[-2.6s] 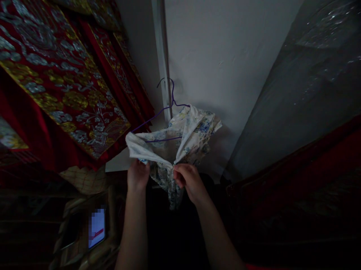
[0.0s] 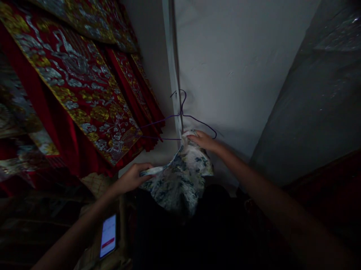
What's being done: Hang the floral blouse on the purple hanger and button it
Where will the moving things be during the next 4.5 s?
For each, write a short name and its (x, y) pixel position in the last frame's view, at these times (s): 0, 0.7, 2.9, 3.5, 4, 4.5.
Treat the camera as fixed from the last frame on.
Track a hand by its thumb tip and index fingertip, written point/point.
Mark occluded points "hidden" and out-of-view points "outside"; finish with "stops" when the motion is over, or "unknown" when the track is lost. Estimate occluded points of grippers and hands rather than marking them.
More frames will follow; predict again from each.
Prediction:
white floral blouse: (182, 178) (185, 176) (200, 162) (157, 188) (182, 165) (193, 163)
purple wire hanger: (179, 123) (197, 125) (192, 116) (154, 159) (173, 114) (181, 121)
left hand: (155, 175)/(157, 175) (155, 146)/(157, 147) unknown
right hand: (188, 137)/(191, 140) (208, 142)/(217, 150) (229, 141)/(222, 146) (197, 155)/(196, 142) (219, 100)/(211, 106) (239, 119)/(230, 124)

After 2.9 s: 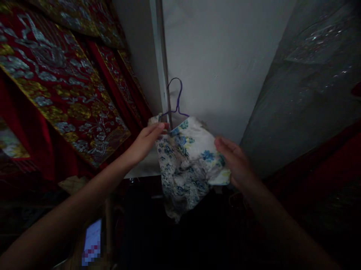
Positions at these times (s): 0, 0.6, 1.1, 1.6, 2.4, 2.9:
white floral blouse: (185, 161) (141, 189) (168, 165) (180, 163) (165, 161) (166, 160)
purple wire hanger: (177, 116) (135, 161) (160, 114) (170, 121) (163, 125) (163, 125)
right hand: (211, 141)/(206, 146) (183, 154)/(183, 142) (204, 101)/(197, 107) (222, 121)/(214, 125) (176, 182)/(179, 183) (179, 174)/(177, 176)

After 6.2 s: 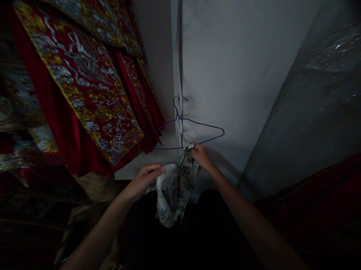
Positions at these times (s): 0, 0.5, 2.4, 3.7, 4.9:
white floral blouse: (176, 186) (174, 177) (181, 167) (180, 169) (174, 167)
purple wire hanger: (180, 129) (182, 130) (178, 122) (196, 123) (183, 127)
left hand: (166, 168)/(163, 178) (143, 155)/(143, 160) (155, 133)/(155, 133) (150, 152)/(162, 154) (164, 181)/(157, 175)

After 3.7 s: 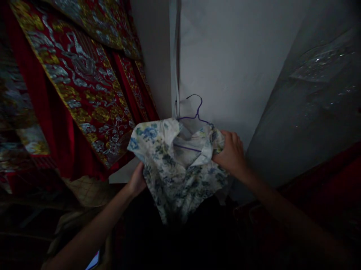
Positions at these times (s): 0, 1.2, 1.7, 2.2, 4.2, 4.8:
white floral blouse: (178, 171) (171, 170) (182, 164) (177, 164) (193, 209) (184, 197)
purple wire hanger: (195, 126) (182, 130) stops
left hand: (148, 154)/(160, 156) (161, 183)/(154, 178) (179, 191)/(182, 192) (179, 190)/(181, 194) (198, 199)/(195, 171) (170, 199)/(166, 203)
right hand: (208, 148)/(218, 132) (184, 184)/(185, 194) (178, 176)/(179, 185) (185, 134)/(185, 140) unknown

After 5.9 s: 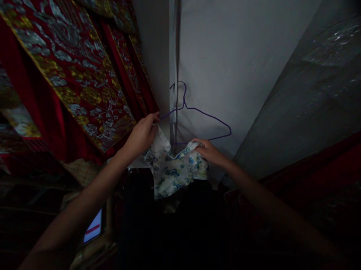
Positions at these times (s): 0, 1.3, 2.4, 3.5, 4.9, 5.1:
white floral blouse: (176, 171) (177, 158) (143, 201) (179, 158) (181, 154) (179, 154)
purple wire hanger: (186, 120) (179, 115) (155, 159) (176, 116) (176, 109) (176, 109)
left hand: (155, 128)/(160, 121) (141, 127)/(141, 131) (168, 163)/(168, 170) (179, 168)/(181, 168) (189, 117)/(174, 113) (188, 120)/(174, 117)

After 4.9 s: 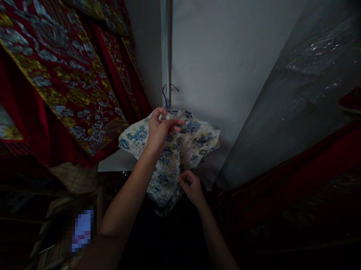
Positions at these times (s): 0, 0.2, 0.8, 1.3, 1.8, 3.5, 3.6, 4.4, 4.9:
white floral blouse: (172, 156) (171, 156) (167, 157) (181, 162) (173, 177) (161, 208) (164, 207) (155, 195) (183, 183)
left hand: (179, 119)/(165, 115) (178, 122)/(165, 119) (171, 145)/(163, 145) (160, 137)/(149, 134) (159, 145)/(153, 142) (143, 153)/(162, 165) (153, 179)/(169, 174) (148, 176)/(153, 168) (148, 190)/(149, 186)
right hand: (178, 178)/(181, 180) (177, 180)/(180, 182) (179, 118)/(181, 123) (243, 163)/(240, 165) (206, 163)/(204, 168) (174, 164)/(167, 158) (167, 163)/(156, 165) (168, 184)/(164, 178) (208, 155)/(209, 153)

